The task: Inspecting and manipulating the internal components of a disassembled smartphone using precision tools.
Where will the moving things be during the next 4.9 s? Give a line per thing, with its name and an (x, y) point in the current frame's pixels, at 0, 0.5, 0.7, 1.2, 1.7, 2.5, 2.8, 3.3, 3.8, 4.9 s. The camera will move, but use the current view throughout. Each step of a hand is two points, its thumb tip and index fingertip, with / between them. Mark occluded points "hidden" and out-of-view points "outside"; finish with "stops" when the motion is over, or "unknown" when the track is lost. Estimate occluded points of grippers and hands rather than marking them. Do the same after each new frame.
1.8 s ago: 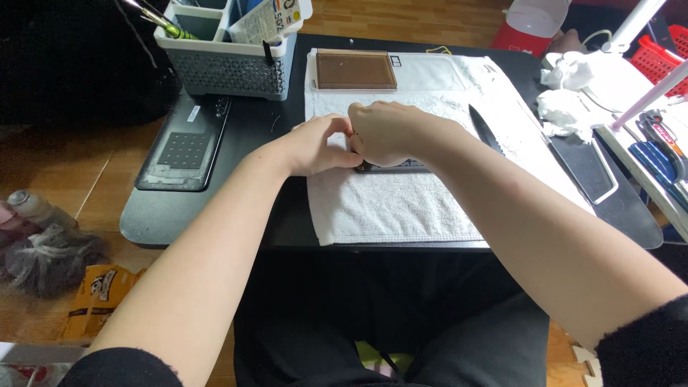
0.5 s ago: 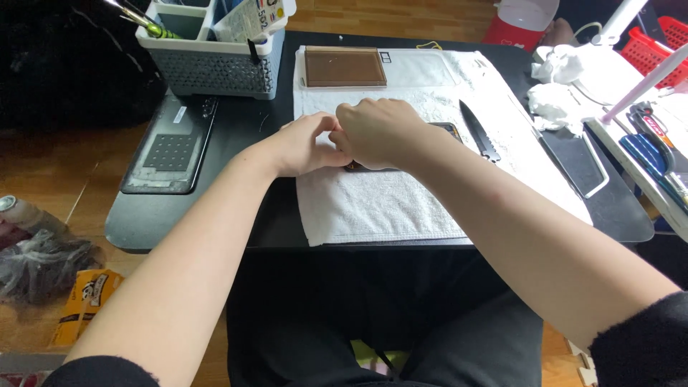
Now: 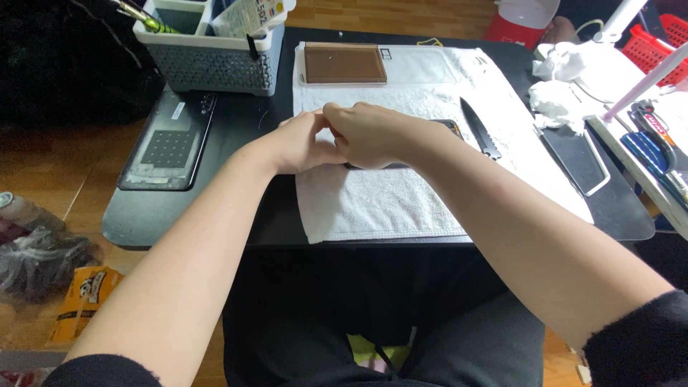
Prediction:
right hand: (341, 137)/(344, 141) (340, 119)/(357, 128) (340, 124)/(361, 133) (343, 132)/(354, 128) (336, 131)/(344, 134) (347, 129)/(343, 126) (353, 122)/(352, 123) (350, 130)/(346, 133) (354, 128)/(350, 131) (353, 128)/(352, 133)

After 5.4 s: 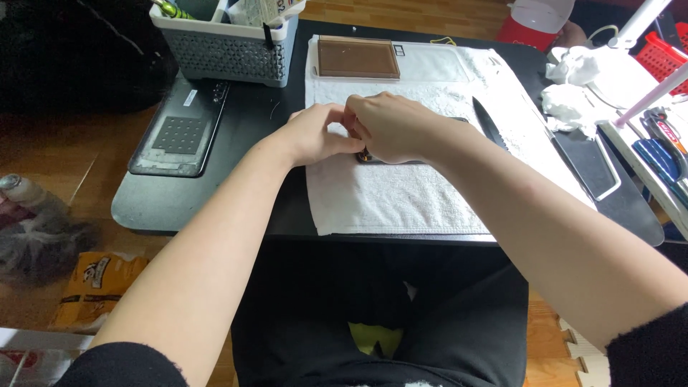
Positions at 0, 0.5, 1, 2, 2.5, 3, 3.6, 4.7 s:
small precision screwdriver: hidden (369, 112) (434, 116) (441, 115) (439, 110) (443, 108) (376, 117) (373, 126)
left hand: (368, 148)/(361, 136) (370, 143)/(363, 135) (362, 137)/(360, 144) (375, 75)/(374, 71) (390, 61)/(392, 55) (360, 69)/(371, 71) (355, 125)/(357, 120) (356, 126)/(358, 121)
right hand: (354, 124)/(359, 132) (379, 115)/(364, 109) (441, 112)/(433, 95) (438, 110)/(432, 101) (437, 112)/(433, 100) (433, 107)/(438, 93) (370, 123)/(365, 131) (359, 134)/(373, 147)

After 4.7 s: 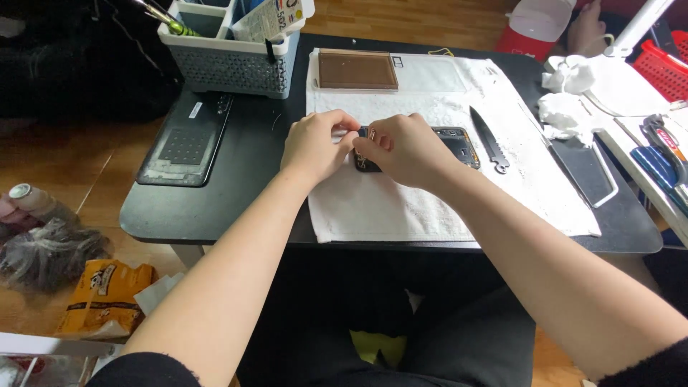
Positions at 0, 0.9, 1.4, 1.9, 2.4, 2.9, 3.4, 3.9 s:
left hand: (355, 137)/(357, 132) (359, 154)/(369, 134) (368, 177)/(366, 133) (365, 178)/(364, 164) (366, 176)/(366, 154) (368, 176)/(365, 155) (368, 176)/(366, 154) (364, 174)/(364, 163)
right hand: (357, 146)/(371, 157) (360, 144)/(379, 155) (359, 146)/(380, 156) (362, 142)/(377, 156) (368, 147)/(361, 148) (370, 152)/(360, 144) (364, 151)/(359, 154) (370, 152)/(359, 143)

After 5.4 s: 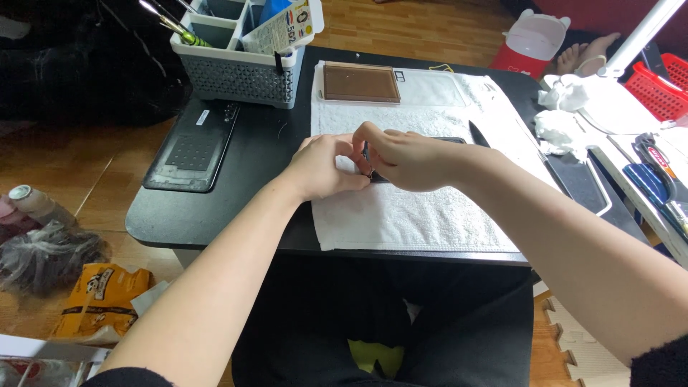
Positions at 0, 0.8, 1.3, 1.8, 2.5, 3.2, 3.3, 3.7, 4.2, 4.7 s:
small precision screwdriver: (365, 152) (364, 150) (364, 149) (365, 151) (367, 154) (368, 156) (370, 154) (407, 140) (409, 140) (414, 137)
left hand: (367, 183)/(369, 174) (366, 183)/(372, 172) (366, 183)/(369, 173) (366, 185)/(372, 171) (366, 184)/(372, 171) (370, 184)/(375, 167) (369, 184)/(375, 165) (373, 178)/(372, 174) (370, 173)/(370, 180) (372, 166)/(367, 167)
right hand: (372, 160)/(361, 159) (367, 160)/(361, 162) (369, 158)/(363, 159) (370, 158)/(362, 160) (378, 162)/(353, 149) (374, 163)/(364, 162) (365, 161)/(362, 163) (411, 136)/(399, 129) (420, 132)/(410, 127) (419, 131)/(411, 127)

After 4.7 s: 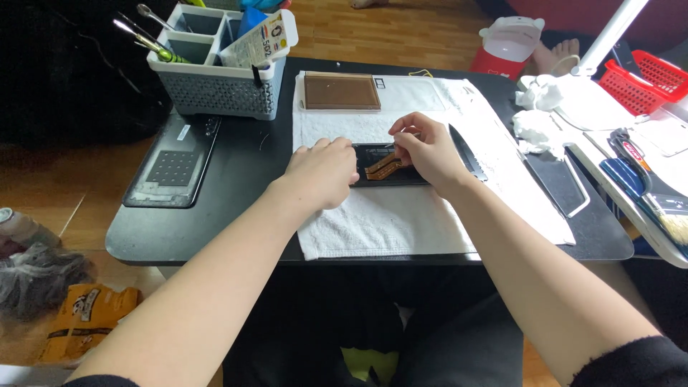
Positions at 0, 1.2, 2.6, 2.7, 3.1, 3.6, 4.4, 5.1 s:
small precision screwdriver: (393, 143) (399, 141) (361, 134) (360, 134) (359, 135) stops
left hand: (353, 173)/(349, 174) (361, 93)/(366, 85) (334, 142)/(341, 136) (334, 143)/(341, 137) (335, 144)/(342, 140) (337, 145)/(342, 144) stops
right hand: (397, 137)/(390, 133) (399, 138)/(393, 133) (359, 120)/(358, 135) (359, 119)/(358, 134) (358, 120)/(360, 132) (352, 120)/(364, 132) (351, 120)/(361, 139) (359, 124)/(363, 139)

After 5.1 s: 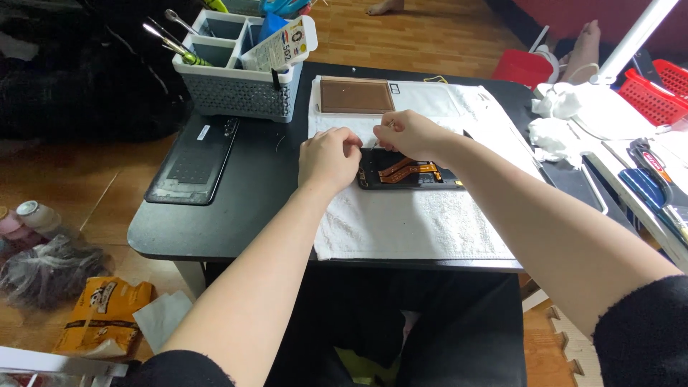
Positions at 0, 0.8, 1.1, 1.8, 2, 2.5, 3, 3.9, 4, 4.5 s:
small precision screwdriver: (377, 143) (372, 146) (373, 145) (371, 145) (371, 144) (367, 133) (365, 130) (367, 135) stops
right hand: (374, 128)/(378, 143) (368, 130)/(378, 143) (370, 130)/(378, 139) (366, 123)/(381, 136) (369, 128)/(378, 132) (370, 133)/(371, 132) (367, 133)/(364, 133) (368, 137)/(367, 144) (367, 136)/(368, 143) (370, 136)/(369, 150)

